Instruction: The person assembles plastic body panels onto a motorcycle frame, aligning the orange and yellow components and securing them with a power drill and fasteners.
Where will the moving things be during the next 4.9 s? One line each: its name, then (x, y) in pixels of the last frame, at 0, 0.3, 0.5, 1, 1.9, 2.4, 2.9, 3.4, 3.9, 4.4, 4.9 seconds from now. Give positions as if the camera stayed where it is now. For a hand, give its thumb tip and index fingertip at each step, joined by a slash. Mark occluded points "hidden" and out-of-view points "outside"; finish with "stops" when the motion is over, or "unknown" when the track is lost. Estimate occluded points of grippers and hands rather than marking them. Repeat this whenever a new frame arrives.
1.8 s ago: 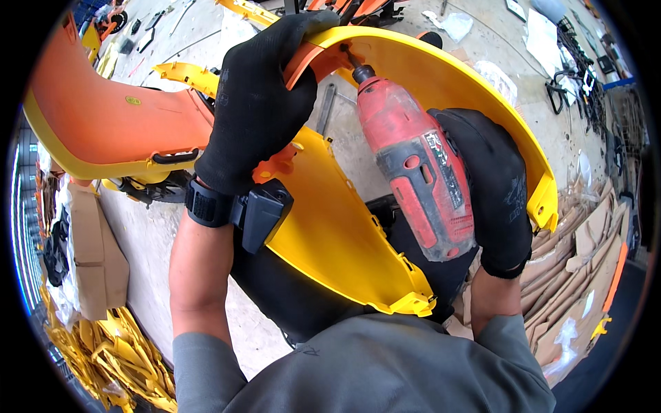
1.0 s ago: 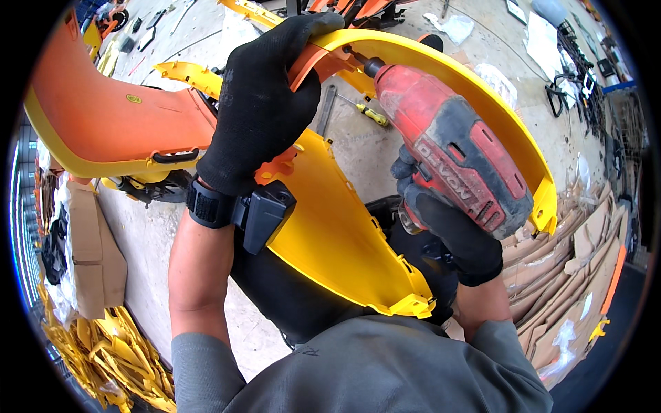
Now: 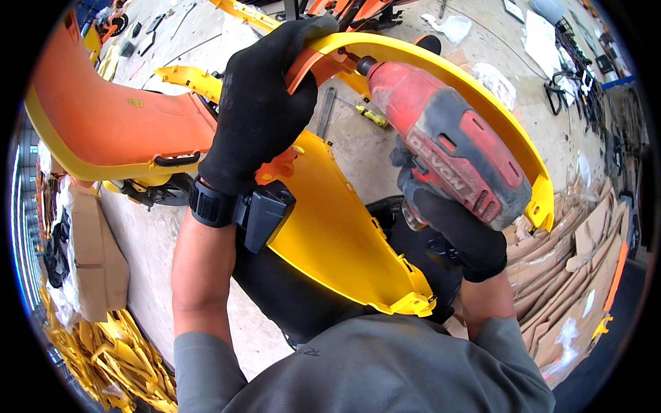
yellow and orange plastic body panel assembly: (308, 160) (313, 156) (301, 155) (306, 131) (227, 89) (207, 159) (168, 145) (160, 150) (162, 151) (145, 146) (120, 120)
red cordless power drill: (446, 142) (480, 210) (503, 263) (482, 238) (461, 215) stops
left hand: (307, 67)/(328, 27) (308, 65)/(332, 24) (311, 75)/(326, 28) (298, 68)/(307, 36) (159, 37)/(159, 11) (98, 132)/(86, 107) (86, 183)/(78, 156) (89, 199)/(79, 181) (92, 206)/(85, 190) (87, 202)/(84, 188) (70, 182)/(66, 168)
right hand: (411, 198)/(420, 144) (464, 236)/(477, 197) (497, 270)/(501, 243) (489, 228)/(491, 226) (484, 156)/(490, 144) (351, 126)/(351, 142) (331, 122)/(329, 110) (314, 113)/(315, 96) (334, 99)/(332, 94) (504, 136)/(499, 141) (425, 199)/(428, 193)

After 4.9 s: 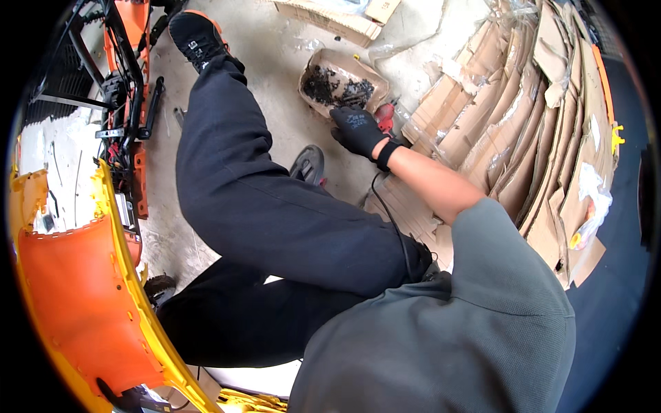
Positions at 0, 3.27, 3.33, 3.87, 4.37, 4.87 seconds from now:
yellow and orange plastic body panel assembly: (83, 299) (99, 311) (98, 310) (100, 310) (104, 310) (110, 309)
left hand: (103, 371)/(94, 365) (110, 386)/(99, 380) stops
right hand: (337, 128)/(336, 120) (333, 95)/(334, 95) (333, 94)/(333, 94) (332, 94)/(336, 93) (328, 81)/(324, 76) (321, 87)/(315, 83)

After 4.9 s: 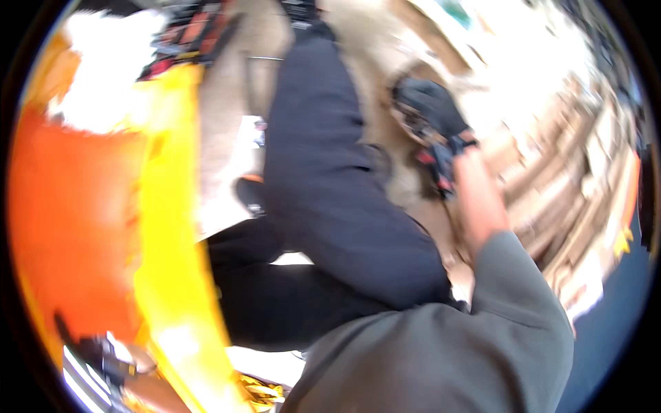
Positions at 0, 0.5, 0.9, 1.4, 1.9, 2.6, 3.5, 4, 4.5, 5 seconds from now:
yellow and orange plastic body panel assembly: (88, 227) (109, 219) (99, 223) (114, 211) (104, 226) (109, 226) (109, 209) (106, 219) (106, 219) (88, 212)
left hand: (74, 320)/(61, 309) (72, 299)/(57, 287) (55, 296)/(49, 286) (67, 280)/(54, 275) (54, 295)/(43, 283) (54, 299)/(44, 286) (65, 282)/(50, 274) (59, 286)/(50, 278) (60, 285)/(50, 277) (67, 286)/(56, 276)
right hand: (414, 95)/(408, 88) (327, 5)/outside unknown

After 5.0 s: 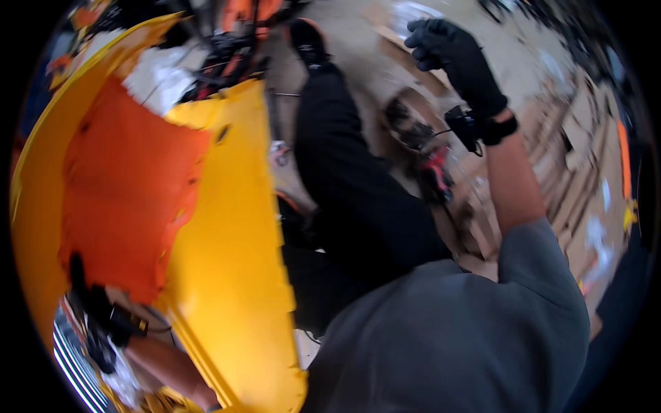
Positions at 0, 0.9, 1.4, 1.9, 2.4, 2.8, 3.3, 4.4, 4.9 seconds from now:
yellow and orange plastic body panel assembly: (134, 196) (147, 191) (150, 195) (154, 193) stops
red cordless power drill: (436, 173) (461, 161) (481, 31) (181, 60) (167, 56) (165, 61) (165, 61) (148, 70) (143, 71)
right hand: (429, 44)/(418, 44) (454, 156)/(454, 160) (480, 90)/(449, 44) (201, 110)/(179, 71) (190, 100)/(169, 59) (188, 103)/(170, 67) (186, 99)/(164, 65) (185, 93)/(144, 70) (179, 94)/(139, 71)

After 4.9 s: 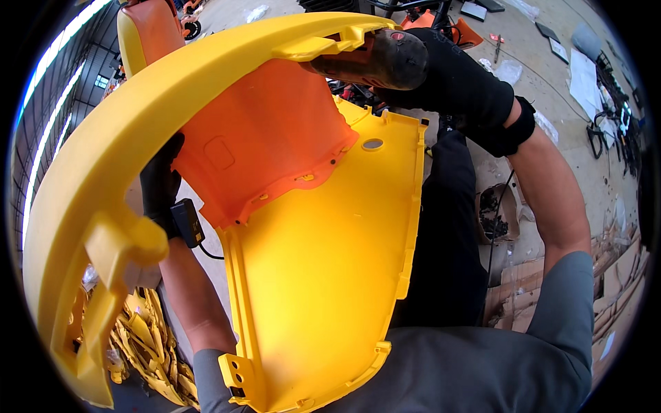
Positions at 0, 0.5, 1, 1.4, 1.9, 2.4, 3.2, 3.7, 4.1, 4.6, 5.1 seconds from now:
yellow and orange plastic body panel assembly: (268, 150) (269, 150) (269, 149) (259, 153) (271, 149) (266, 146) (288, 137) (290, 169) (300, 133) (293, 123) (332, 114)
red cordless power drill: (372, 60) (371, 64) (356, 55) (346, 56) (357, 55) (354, 50) (532, 225) (496, 226) (489, 219) stops
left hand: (173, 154)/(175, 129) (175, 139)/(169, 124) (173, 151)/(172, 135) (170, 155)/(167, 143) (177, 146)/(172, 132) (183, 147)/(180, 126) (170, 125)/(182, 103) (188, 107)/(192, 82) (220, 84)/(221, 66) (254, 70)/(256, 59) (322, 53)/(323, 28)
right hand: (380, 96)/(360, 55) (379, 97)/(364, 62) (372, 96)/(355, 56) (365, 97)/(348, 58) (371, 96)/(354, 55) (365, 93)/(352, 55) (524, 240)/(528, 236) (500, 238)/(506, 235) (485, 230)/(499, 224) (509, 182)/(525, 154) (518, 215)/(525, 203)

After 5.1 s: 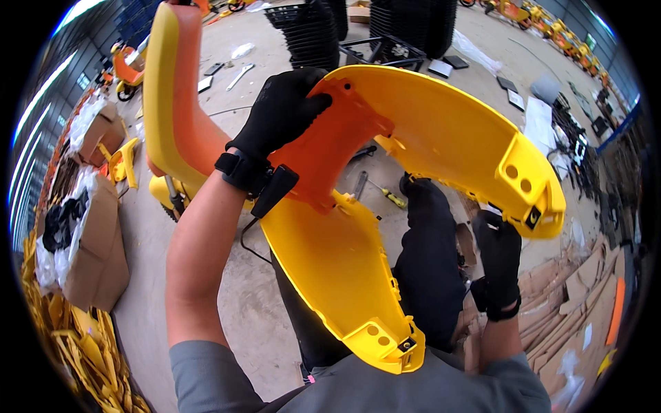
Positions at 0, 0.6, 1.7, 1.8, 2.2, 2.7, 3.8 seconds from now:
yellow and orange plastic body panel assembly: (325, 150) (369, 152) (366, 156) (365, 156) (355, 137) (336, 142) (300, 113)
left hand: (326, 98)/(329, 78) (372, 121)/(370, 99) (362, 198)/(348, 189) (357, 189)/(348, 185) (345, 159)/(342, 149) (321, 140)/(312, 125) (279, 140)/(284, 126)
right hand: (474, 230)/(479, 221) (377, 278)/(365, 282) (381, 229)/(384, 231) (381, 232)/(386, 230) (378, 225)/(382, 230) (378, 227)/(378, 228) (441, 135)/(424, 130)

